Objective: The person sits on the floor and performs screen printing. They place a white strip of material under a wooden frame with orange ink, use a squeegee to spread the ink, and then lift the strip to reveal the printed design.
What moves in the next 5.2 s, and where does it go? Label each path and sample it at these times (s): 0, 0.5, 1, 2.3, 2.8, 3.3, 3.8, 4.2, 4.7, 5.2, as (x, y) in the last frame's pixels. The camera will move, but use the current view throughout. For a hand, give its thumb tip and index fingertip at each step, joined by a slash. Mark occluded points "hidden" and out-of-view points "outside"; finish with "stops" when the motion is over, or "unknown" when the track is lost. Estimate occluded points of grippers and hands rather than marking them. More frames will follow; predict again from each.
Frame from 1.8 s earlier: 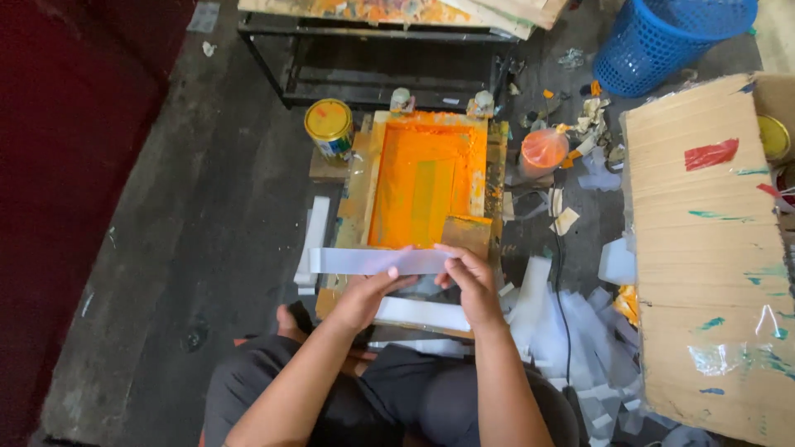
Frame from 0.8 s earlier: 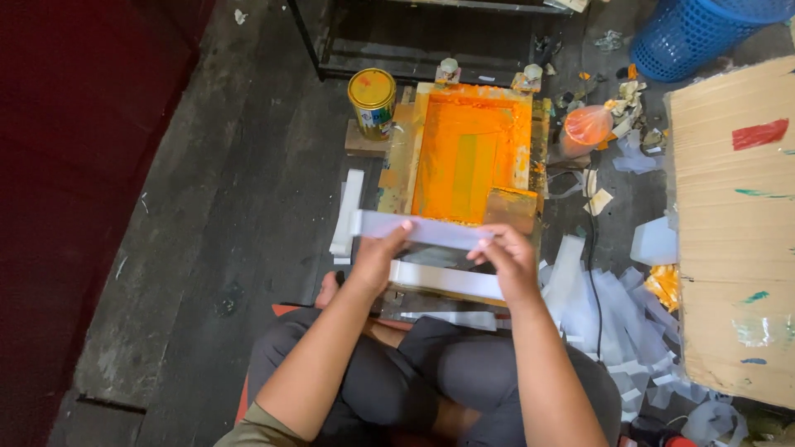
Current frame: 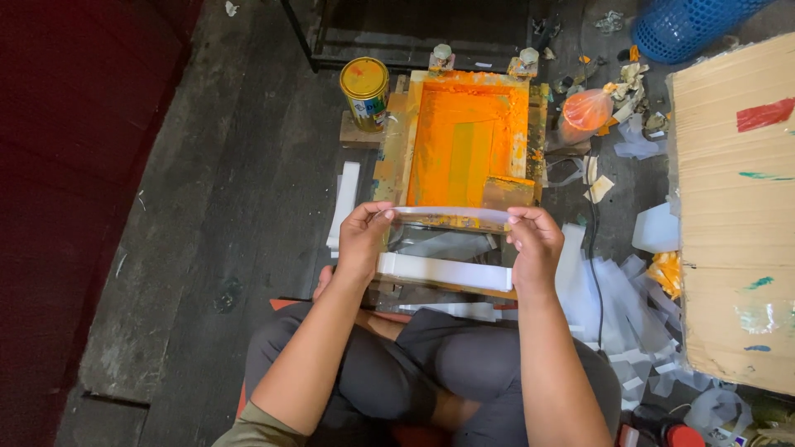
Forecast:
translucent white strip: (452, 212) (450, 212) (453, 214) (498, 241) (502, 247) (502, 248) (497, 243) (481, 237) (427, 223) (423, 217)
left hand: (393, 212)/(391, 204) (387, 217)/(392, 207) (394, 217)/(395, 202) (427, 238)/(433, 222) (436, 250)/(445, 232) (440, 256)/(449, 236) (432, 244)/(442, 233) (415, 226)/(424, 223) (362, 200)/(372, 210) (361, 200)/(370, 213)
right hand: (510, 220)/(510, 211) (524, 221)/(512, 217) (505, 215)/(519, 205) (465, 239)/(458, 219) (456, 243)/(446, 224) (453, 244)/(442, 232) (462, 240)/(452, 226) (470, 234)/(461, 220) (485, 227)/(476, 211) (484, 227)/(479, 210)

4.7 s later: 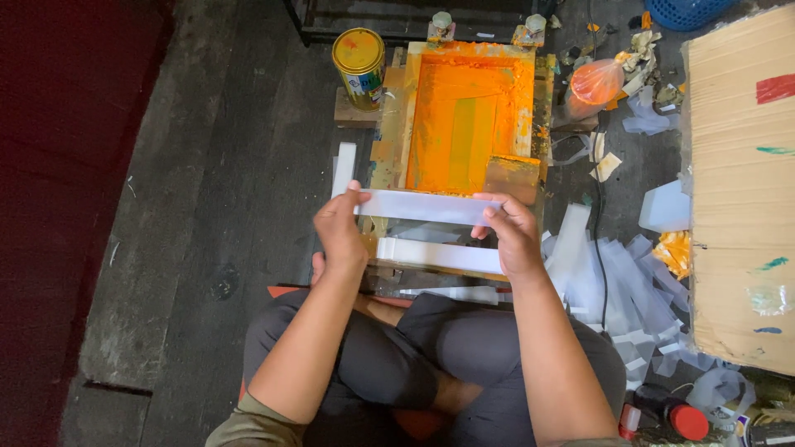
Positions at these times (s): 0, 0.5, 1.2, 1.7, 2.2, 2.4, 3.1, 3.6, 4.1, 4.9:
translucent white strip: (426, 207) (422, 201) (418, 196) (393, 219) (395, 222) (398, 222) (427, 198) (450, 192) (453, 194) (461, 195)
left hand: (357, 184)/(368, 195) (356, 184)/(366, 197) (371, 192)/(335, 163) (436, 222)/(434, 201) (442, 222)/(444, 218) (441, 224)/(443, 216) (386, 180)/(388, 186) (385, 192)/(387, 185) (385, 199)/(389, 195) (391, 202)/(390, 184)
right hand: (488, 211)/(478, 193) (487, 211)/(481, 193) (486, 206)/(485, 197) (467, 217)/(465, 206) (444, 240)/(447, 213) (443, 239)/(445, 213) (491, 203)/(499, 176) (515, 198)/(517, 188) (516, 202)/(519, 195) (513, 200)/(532, 177)

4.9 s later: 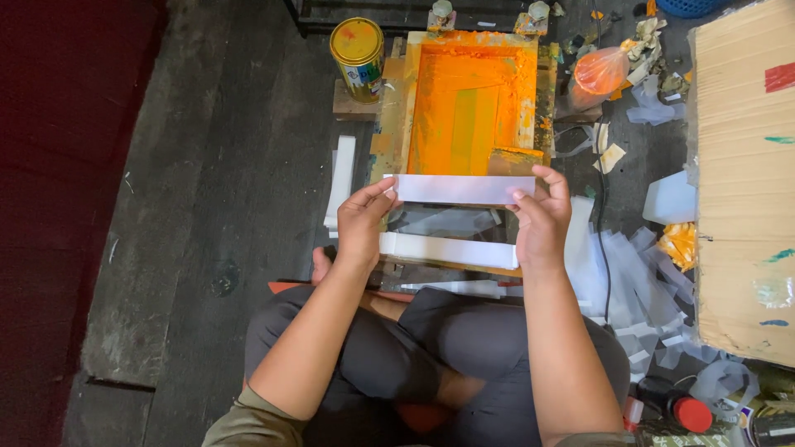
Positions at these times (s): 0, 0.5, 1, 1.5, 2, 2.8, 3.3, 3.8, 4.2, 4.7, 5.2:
translucent white strip: (462, 189) (494, 205) (504, 219) (456, 200) (424, 188) (375, 220) (398, 216) (441, 197) (498, 200) (489, 194) (460, 222)
left hand: (391, 196)/(390, 178) (422, 210)/(423, 188) (440, 229)/(447, 209) (381, 186)/(385, 181) (359, 185)/(346, 164) (438, 218)/(446, 204) (432, 195)/(424, 202) (393, 188)/(395, 177) (445, 242)/(453, 218) (453, 252)/(459, 225) (444, 273)/(453, 253)
right hand: (515, 193)/(535, 169) (486, 211)/(480, 182) (470, 219)/(460, 197) (495, 200)/(489, 182) (493, 198)/(484, 180) (439, 242)/(436, 211) (455, 229)/(459, 198) (498, 204)/(508, 178) (548, 163)/(568, 148) (521, 142)/(538, 127) (487, 156)/(482, 133)

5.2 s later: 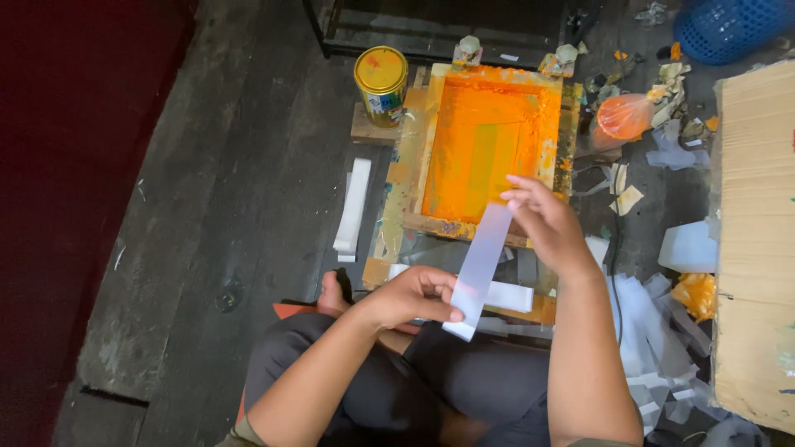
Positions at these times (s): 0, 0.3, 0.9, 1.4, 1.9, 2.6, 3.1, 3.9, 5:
translucent white strip: (479, 269) (474, 307) (464, 316) (474, 260) (466, 214) (462, 199) (462, 201) (460, 202) (460, 212)
wooden printing screen with orange ink: (487, 151) (487, 151) (491, 150) (502, 111) stops
left hand: (461, 321)/(470, 300) (452, 345)/(474, 316) (439, 353)/(464, 324) (445, 281)/(466, 266) (455, 253)/(451, 225) (482, 278)/(472, 243) (484, 277)/(478, 244) (481, 272)/(474, 242) (463, 226)/(440, 181)
right hand: (512, 204)/(507, 179) (494, 252)/(499, 199) (492, 243)/(475, 211) (523, 176)/(521, 174) (529, 179)/(515, 179) (536, 187)/(517, 165) (533, 189)/(513, 168) (532, 190)/(514, 170) (528, 189)/(512, 178)

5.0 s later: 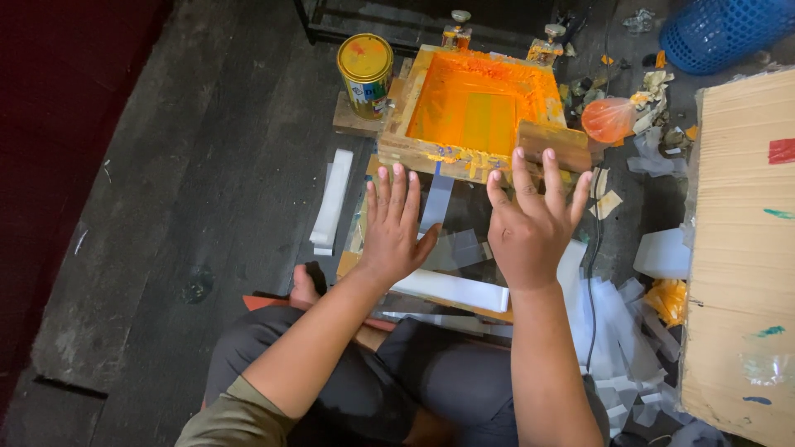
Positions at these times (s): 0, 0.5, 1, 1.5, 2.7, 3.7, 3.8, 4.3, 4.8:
wooden printing screen with orange ink: (481, 109) (478, 115) (476, 119) (474, 148) stops
wooden squeegee: (554, 147) (554, 147) (554, 147) (554, 147) (484, 313) (449, 122) (444, 136) (430, 242) (460, 119)
left hand: (438, 223)/(415, 176) (443, 226)/(414, 178) (442, 225)/(414, 177) (431, 235)/(409, 178) (413, 249)/(394, 224) (419, 202)/(405, 165) (420, 205)/(403, 167) (393, 259)/(389, 219) (413, 231)/(407, 181)
right hand: (503, 188)/(487, 175) (499, 191)/(487, 184) (492, 201)/(510, 169) (471, 248)/(482, 186) (483, 267)/(480, 224) (463, 150)/(456, 130) (460, 162)/(451, 137) (458, 226)/(444, 209) (485, 142)/(472, 128)

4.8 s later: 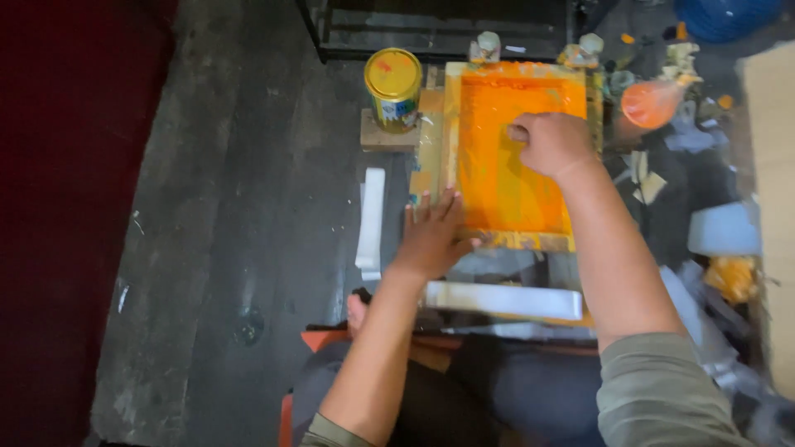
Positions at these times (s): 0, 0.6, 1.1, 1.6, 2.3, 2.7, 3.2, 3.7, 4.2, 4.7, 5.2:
wooden squeegee: (534, 134) (525, 231) (527, 193) (524, 156) (519, 240) (515, 237) (512, 168) (517, 234) (526, 158) (522, 206) (532, 200)
left hand: (476, 246)/(460, 196) (471, 261)/(456, 214) (470, 265)/(453, 219) (480, 225)/(457, 182) (469, 260)/(452, 217) (470, 244)/(456, 200) (473, 227)/(454, 187) (464, 237)/(452, 209) (468, 231)/(456, 201) (466, 251)/(453, 205) (461, 273)/(450, 227)
right hand: (535, 146)/(517, 132) (522, 238)/(506, 221) (521, 198)/(508, 196) (514, 173)/(503, 158) (507, 242)/(494, 213) (507, 240)/(495, 212) (503, 181)/(496, 150) (506, 240)/(495, 218) (515, 172)/(507, 152) (513, 218)/(496, 187) (516, 202)/(513, 201)

